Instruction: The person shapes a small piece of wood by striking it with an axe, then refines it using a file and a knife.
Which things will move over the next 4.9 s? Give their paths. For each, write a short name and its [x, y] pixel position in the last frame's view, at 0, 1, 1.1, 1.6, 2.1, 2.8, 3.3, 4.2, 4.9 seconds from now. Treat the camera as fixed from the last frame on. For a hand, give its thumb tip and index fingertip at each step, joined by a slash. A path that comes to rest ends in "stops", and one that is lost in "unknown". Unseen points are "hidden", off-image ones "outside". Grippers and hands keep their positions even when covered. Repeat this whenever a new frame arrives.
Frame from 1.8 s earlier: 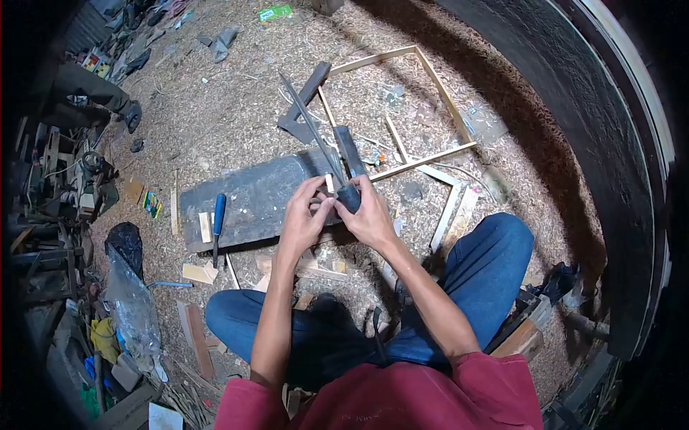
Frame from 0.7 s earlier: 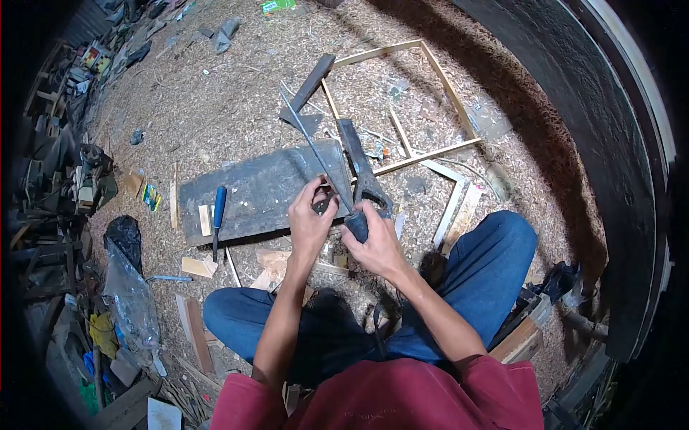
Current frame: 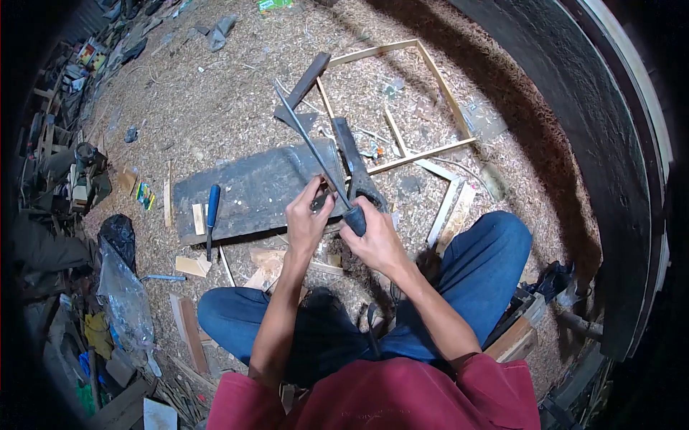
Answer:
machete with black handle: [324, 168] [320, 166] [319, 164] [316, 165] [318, 160] [314, 157] [316, 152] [311, 149] [250, 199]
small light wood strip: [324, 184] [319, 182] [321, 179] [319, 181] [326, 180] [324, 181] [321, 176] [306, 187] [250, 205]
left hand: [331, 196]/[320, 174] [328, 195]/[316, 174] [327, 192]/[315, 169] [325, 194]/[313, 175] [325, 193]/[319, 174] [326, 194]/[314, 173] [326, 188]/[317, 169] [305, 196]/[309, 188] [242, 209]/[242, 200]
right hand: [343, 226]/[351, 210] [345, 222]/[352, 209] [345, 221]/[352, 206] [342, 221]/[349, 208] [345, 219]/[353, 207] [346, 218]/[352, 204] [346, 215]/[351, 203] [325, 199]/[340, 195] [267, 226]/[273, 210]

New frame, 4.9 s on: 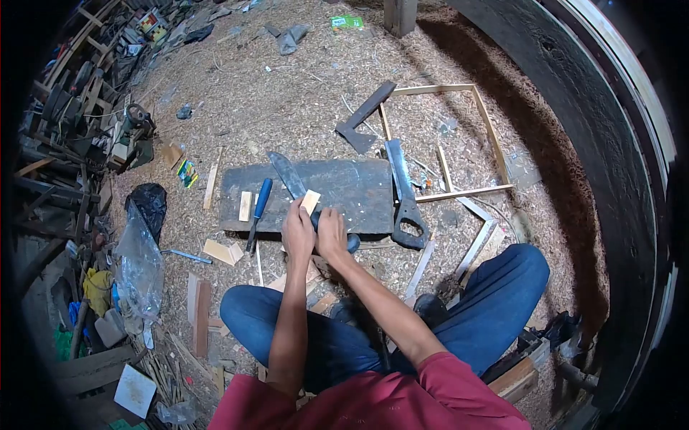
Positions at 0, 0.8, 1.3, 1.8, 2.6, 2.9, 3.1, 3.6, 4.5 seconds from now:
small light wood strip: [308, 205] [382, 225] [377, 223] [366, 178] [362, 171] stops
hand saw with dark handle: [404, 188] [409, 188] [408, 194] [402, 182] [401, 179] [402, 191] [399, 173] [401, 172] [410, 190]
left hand: [301, 207]/[301, 199] [399, 226]/[390, 210] [392, 225]/[387, 212] [382, 182]/[378, 168] [376, 155]/[375, 153] stops
right hand: [317, 229]/[326, 216] [409, 224]/[416, 217] [396, 242]/[408, 229] [404, 206]/[409, 203] [410, 213]/[414, 216] [410, 226]/[414, 229] [409, 210]/[412, 214] [411, 208]/[416, 212] [421, 225]/[423, 226]

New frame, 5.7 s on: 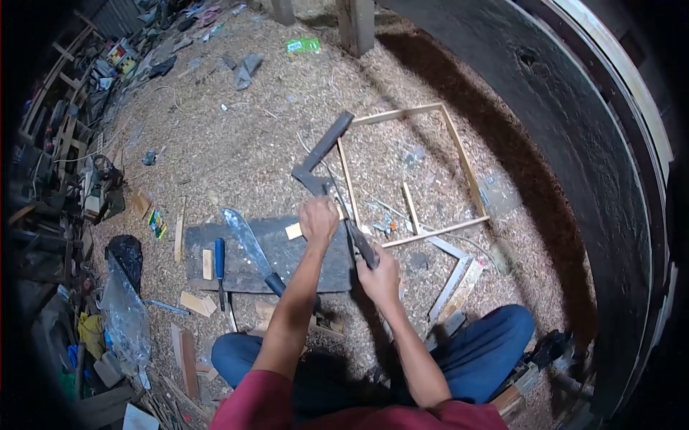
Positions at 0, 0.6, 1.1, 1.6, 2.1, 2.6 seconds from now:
hand saw with dark handle: [350, 223] [350, 222] [359, 248] [360, 246] [362, 249] [358, 233]
right hand: [364, 260]/[368, 259] [363, 264]/[367, 263] [369, 287]/[372, 285] [369, 286]/[373, 288] [370, 287]/[374, 291] [370, 269]/[373, 264]

